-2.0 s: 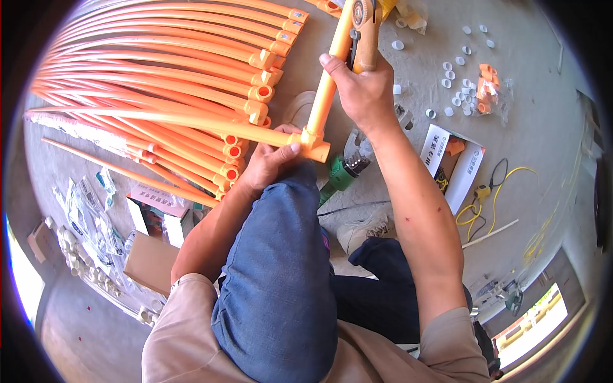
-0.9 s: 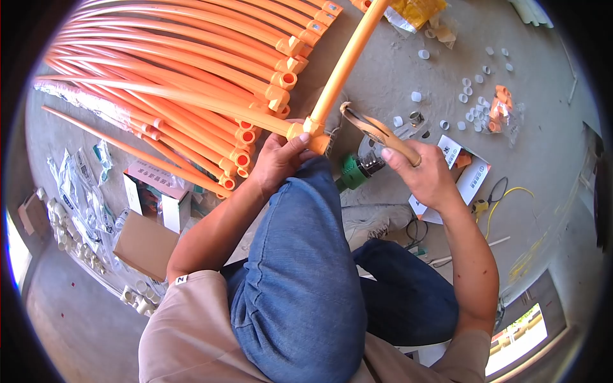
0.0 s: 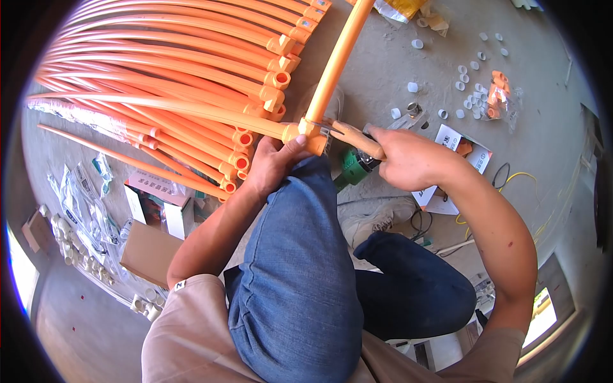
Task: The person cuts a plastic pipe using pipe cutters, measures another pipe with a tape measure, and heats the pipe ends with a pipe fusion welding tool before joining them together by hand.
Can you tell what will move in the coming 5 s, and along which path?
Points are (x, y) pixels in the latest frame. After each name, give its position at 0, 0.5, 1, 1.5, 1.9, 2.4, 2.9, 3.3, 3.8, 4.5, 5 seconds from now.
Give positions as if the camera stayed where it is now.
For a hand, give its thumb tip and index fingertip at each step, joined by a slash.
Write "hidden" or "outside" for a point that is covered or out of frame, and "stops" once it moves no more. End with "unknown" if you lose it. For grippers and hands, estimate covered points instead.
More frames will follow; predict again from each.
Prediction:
orange pipe cutter: (357, 140) (345, 138) (342, 142) (341, 140) (341, 142) (342, 143) (341, 143) (355, 132) (389, 174) (399, 140) (352, 143)
plain orange pipe: (344, 46) (345, 43) (344, 48) (342, 53) (339, 60) (335, 62) (338, 57) (347, 51) (387, 24) stops
left hand: (302, 131)/(306, 125) (302, 131)/(308, 129) (303, 135)/(306, 127) (303, 137)/(306, 128) (303, 138)/(307, 130) (301, 137)/(303, 127) (299, 136)/(306, 127) (297, 138)/(304, 125) (283, 156)/(292, 127) (289, 136)/(298, 107) (291, 136)/(301, 107)
right hand: (390, 163)/(377, 133) (382, 159)/(366, 120) (375, 162)/(364, 145) (377, 165)/(368, 145) (374, 166)/(370, 148) (373, 166)/(370, 149) (371, 164)/(372, 154) (385, 152)/(386, 140) (424, 194)/(425, 177) (416, 181)/(420, 125) (390, 165)/(384, 112)

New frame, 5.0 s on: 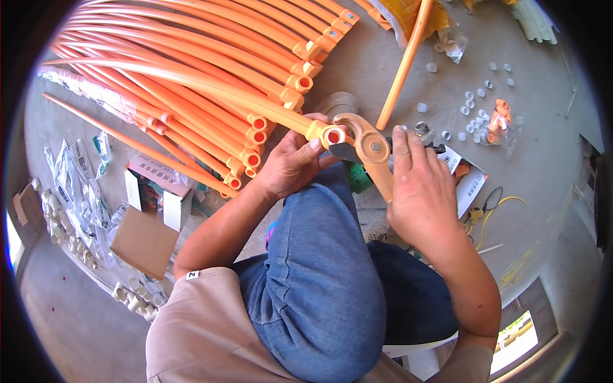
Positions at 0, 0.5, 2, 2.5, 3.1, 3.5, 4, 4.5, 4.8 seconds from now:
orange pipe cutter: (374, 153) (366, 154) (366, 150) (365, 149) (356, 137) (291, 262) (229, 330) (221, 332) (216, 339)
orange pipe with elbow fitting: (213, 86) (216, 85) (217, 93) (218, 96) (199, 99) (108, 214) (119, 282) (120, 297) (120, 296)
left hand: (320, 139)/(330, 113) (319, 138)/(328, 116) (315, 140)/(335, 125) (314, 144)/(335, 128) (303, 146)/(329, 124) (202, 258)/(257, 235) (176, 312)/(218, 314) (173, 323)/(207, 326) (179, 321)/(214, 331)
right hand: (405, 177)/(405, 129) (393, 170)/(398, 130) (397, 158)/(399, 139) (398, 151)/(397, 141) (396, 134)/(394, 126) (373, 262)/(356, 249) (255, 338)/(238, 331) (241, 340)/(231, 336) (234, 347)/(223, 343)

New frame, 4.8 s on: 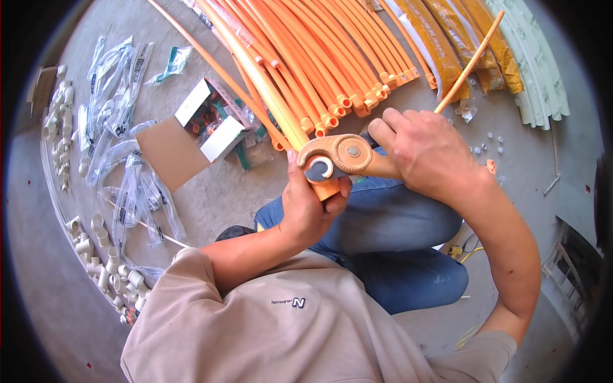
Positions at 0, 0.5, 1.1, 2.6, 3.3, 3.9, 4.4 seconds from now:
orange pipe cutter: (353, 154) (347, 156) (352, 152) (445, 156) (434, 145) (432, 141) (430, 147)
orange pipe with elbow fitting: (262, 84) (263, 92) (263, 89) (304, 53) (319, 46) (325, 36) (330, 38)
left hand: (288, 150)/(339, 159) (282, 153)/(340, 174) (287, 153)/(340, 166) (353, 126)/(385, 134) (383, 114)/(403, 123) (395, 113)/(412, 119) (399, 115)/(415, 117)
right hand: (390, 143)/(388, 134) (381, 135)/(377, 125) (389, 136)/(388, 128) (469, 194)/(469, 144) (462, 175)/(455, 149) (457, 182)/(456, 147) (450, 184)/(451, 168)

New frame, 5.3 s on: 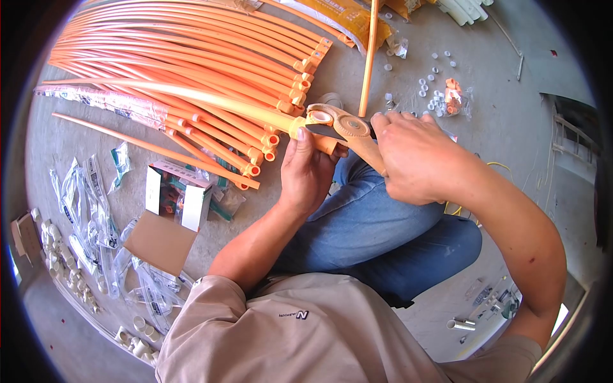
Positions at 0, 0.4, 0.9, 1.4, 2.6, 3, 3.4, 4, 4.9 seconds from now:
orange pipe cutter: (354, 132) (355, 132) (349, 134) (341, 141) (330, 153) (356, 128) (339, 153) (307, 189) (308, 187)
orange pipe with elbow fitting: (196, 95) (195, 95) (188, 104) (187, 119) (167, 151) (164, 138) (168, 151) (169, 186) (170, 191)
left hand: (298, 123)/(322, 110) (292, 127)/(322, 115) (280, 137)/(322, 124) (268, 157)/(313, 138) (254, 203)/(307, 176) (255, 179)/(306, 155) (253, 189)/(308, 170) (242, 234)/(287, 202) (243, 244)/(290, 212)
right hand: (402, 165)/(393, 136) (403, 163)/(391, 135) (398, 154)/(381, 124) (392, 154)/(376, 132) (384, 168)/(371, 146) (409, 154)/(382, 112) (408, 167)/(364, 122) (359, 170)/(318, 153) (366, 168)/(318, 154)

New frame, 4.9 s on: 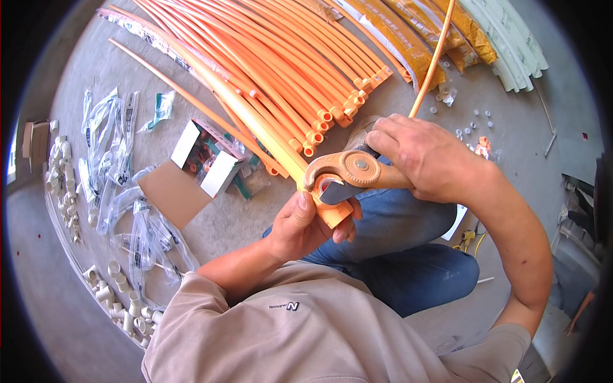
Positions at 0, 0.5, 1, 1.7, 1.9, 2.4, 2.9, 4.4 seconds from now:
orange pipe cutter: (361, 169) (360, 169) (360, 169) (340, 183) (342, 182) (424, 125) (427, 142) (431, 145)
orange pipe with elbow fitting: (254, 119) (251, 119) (252, 121) (236, 133) (237, 132) (257, 92) (290, 70) (306, 62)
left hand: (300, 188)/(348, 176) (296, 187)/(345, 175) (295, 194)/(348, 179) (285, 227)/(340, 205) (285, 224)/(341, 205) (333, 159)/(369, 157) (381, 130)/(397, 135) (400, 129)/(408, 130)
right hand: (409, 169)/(381, 142) (400, 162)/(393, 152) (399, 157)/(391, 149) (368, 157)/(365, 147) (372, 158)/(373, 148) (465, 160)/(453, 134) (465, 178)/(455, 137) (455, 187)/(457, 157)

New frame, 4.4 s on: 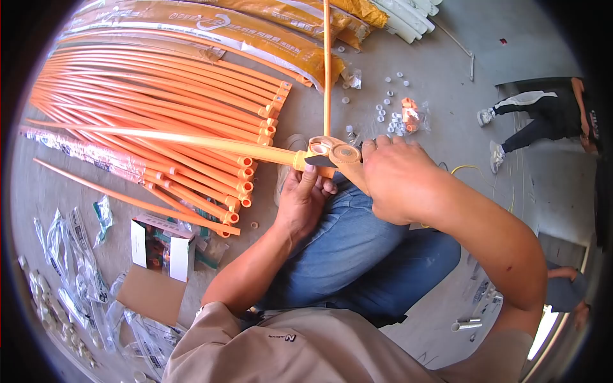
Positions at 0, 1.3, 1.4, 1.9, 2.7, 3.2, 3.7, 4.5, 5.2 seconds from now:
orange pipe cutter: (347, 159) (343, 160) (343, 161) (344, 163) (345, 161) (338, 163) (337, 168) (340, 170) (340, 179)
orange pipe with elbow fitting: (192, 141) (192, 142) (192, 142) (192, 143) (180, 153) (181, 159) (179, 160) (183, 161) (188, 163)
left hand: (309, 160)/(318, 154) (315, 156)/(322, 154) (313, 156)/(320, 154) (308, 162)/(319, 157) (295, 172)/(312, 158) (297, 180)/(306, 165) (303, 184)/(313, 173) (301, 188)/(315, 175) (307, 189)/(320, 178)
right hand: (389, 188)/(379, 156) (381, 195)/(377, 162) (380, 198)/(376, 162) (384, 197)/(378, 165) (395, 185)/(374, 136) (395, 182)/(365, 130) (394, 182)/(367, 150) (395, 179)/(377, 161) (402, 209)/(399, 198)

